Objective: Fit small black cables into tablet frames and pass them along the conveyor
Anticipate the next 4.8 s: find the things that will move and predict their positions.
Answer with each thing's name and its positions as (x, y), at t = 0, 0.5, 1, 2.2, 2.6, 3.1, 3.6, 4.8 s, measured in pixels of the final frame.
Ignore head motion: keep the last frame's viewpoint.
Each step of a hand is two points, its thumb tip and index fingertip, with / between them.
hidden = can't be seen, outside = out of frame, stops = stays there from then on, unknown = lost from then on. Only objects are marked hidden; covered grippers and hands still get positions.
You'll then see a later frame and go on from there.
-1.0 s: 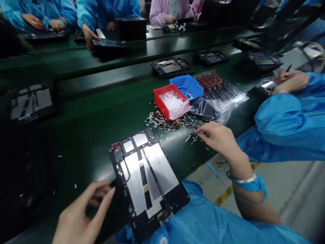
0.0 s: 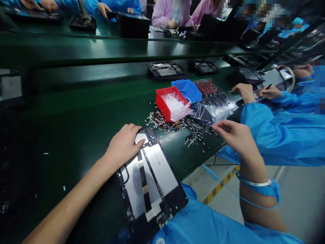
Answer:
small black cable: (209, 127) (218, 128) (165, 137) (145, 134) (147, 134) (143, 136) (127, 185) (126, 177)
left hand: (143, 138)/(142, 130) (162, 146)/(166, 139) (159, 144)/(163, 149) (147, 135)/(145, 120) (146, 139)/(145, 116) (145, 141)/(139, 116) (88, 208)/(87, 186) (119, 212)/(120, 192)
right hand: (213, 128)/(211, 129) (224, 125)/(220, 127) (170, 128)/(168, 129) (148, 134)/(144, 136) (153, 131)/(147, 133) (145, 137)/(141, 140) (123, 176)/(128, 171) (164, 131)/(152, 134)

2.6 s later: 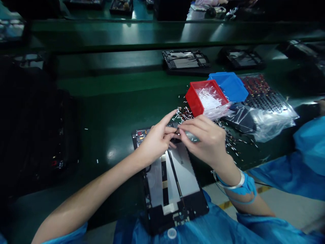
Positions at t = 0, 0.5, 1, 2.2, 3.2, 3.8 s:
black tablet frame with silver panels: (169, 176) (169, 176) (169, 176) (169, 169) (173, 166) (174, 167)
small black cable: (177, 130) (172, 132) (153, 177) (149, 167) (150, 162) hidden
left hand: (174, 135)/(176, 110) (175, 137)/(170, 109) (117, 185)/(118, 167) (139, 197)/(143, 179) (149, 203)/(149, 179) (148, 188)/(152, 166)
right hand: (185, 128)/(178, 129) (176, 133)/(170, 135) (151, 167)/(155, 164) (198, 131)/(181, 130) (170, 131)/(165, 134) (160, 149)/(153, 145)

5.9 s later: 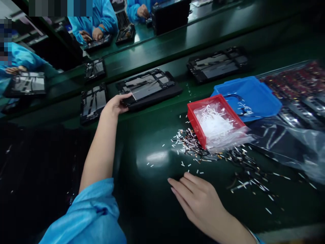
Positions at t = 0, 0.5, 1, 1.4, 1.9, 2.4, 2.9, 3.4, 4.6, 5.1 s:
black tablet frame with silver panels: (145, 86) (118, 174) (156, 203) (156, 203) (156, 203) (156, 203) (156, 203) (156, 203) (157, 203) (158, 199)
small black cable: hidden hidden hidden (250, 154) (173, 205) (174, 194) (176, 181) (164, 191) (134, 203) (134, 202)
left hand: (131, 96)/(127, 94) (120, 222)/(118, 219) outside (157, 204)/(162, 197) (177, 218)/(176, 211) (174, 204)/(179, 198) (169, 198)/(178, 184) (165, 200)/(168, 167) (117, 229)/(125, 217) (114, 226)/(130, 210)
right hand: (177, 185)/(167, 181) (188, 183)/(183, 183) (227, 162)/(224, 164) (256, 156)/(258, 156) (178, 205)/(171, 206) (180, 199)/(172, 202) (208, 174)/(196, 174) (176, 189)/(166, 188) (137, 193)/(138, 196) (134, 195)/(136, 197)

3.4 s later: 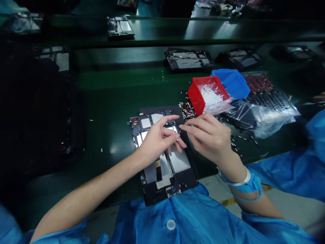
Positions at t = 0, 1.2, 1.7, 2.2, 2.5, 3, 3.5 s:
small black cable: (179, 133) (144, 150) (143, 151) (142, 149) (144, 145) (144, 142) (143, 141)
left hand: (183, 134)/(180, 117) (124, 174)/(135, 162) (120, 173)/(138, 159) (122, 173)/(136, 160) (142, 172)/(145, 152) stops
right hand: (190, 128)/(180, 130) (147, 144)/(147, 146) (144, 144)/(145, 147) (143, 143)/(145, 143) (143, 140)/(146, 141) (146, 138)/(146, 141) (145, 136)/(144, 137)

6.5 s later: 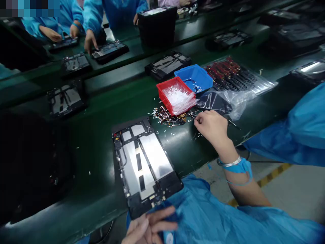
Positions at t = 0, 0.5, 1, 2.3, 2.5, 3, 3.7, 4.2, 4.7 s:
black tablet frame with silver panels: hidden (145, 164) (145, 164) (145, 164) (145, 164) (146, 161) (152, 159) (156, 158) (159, 157)
small black cable: (196, 122) (197, 117) (143, 138) (141, 143) (127, 157) (122, 167) (126, 164) (127, 160) (127, 158)
right hand: (198, 120)/(196, 124) (197, 113)/(197, 114) (144, 138)/(143, 141) (141, 139)/(136, 142) (126, 150)/(125, 150) (113, 162)/(119, 158) (123, 154)/(126, 155) (126, 152)/(127, 153) (128, 149)/(126, 152)

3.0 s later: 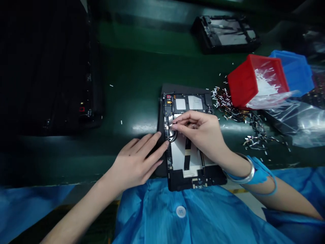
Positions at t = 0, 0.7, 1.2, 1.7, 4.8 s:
black tablet frame with silver panels: (192, 141) (192, 141) (191, 141) (191, 141) (276, 36)
small black cable: (174, 136) (176, 133) (176, 130) (176, 127) hidden
left hand: (159, 158)/(167, 143) (163, 160)/(167, 143) (169, 157)/(173, 139) (172, 158)/(174, 142) outside
right hand: (169, 125)/(173, 123) (177, 121)/(178, 123) (176, 120)/(178, 122) (178, 118)/(176, 119) (314, 118)/(308, 120)

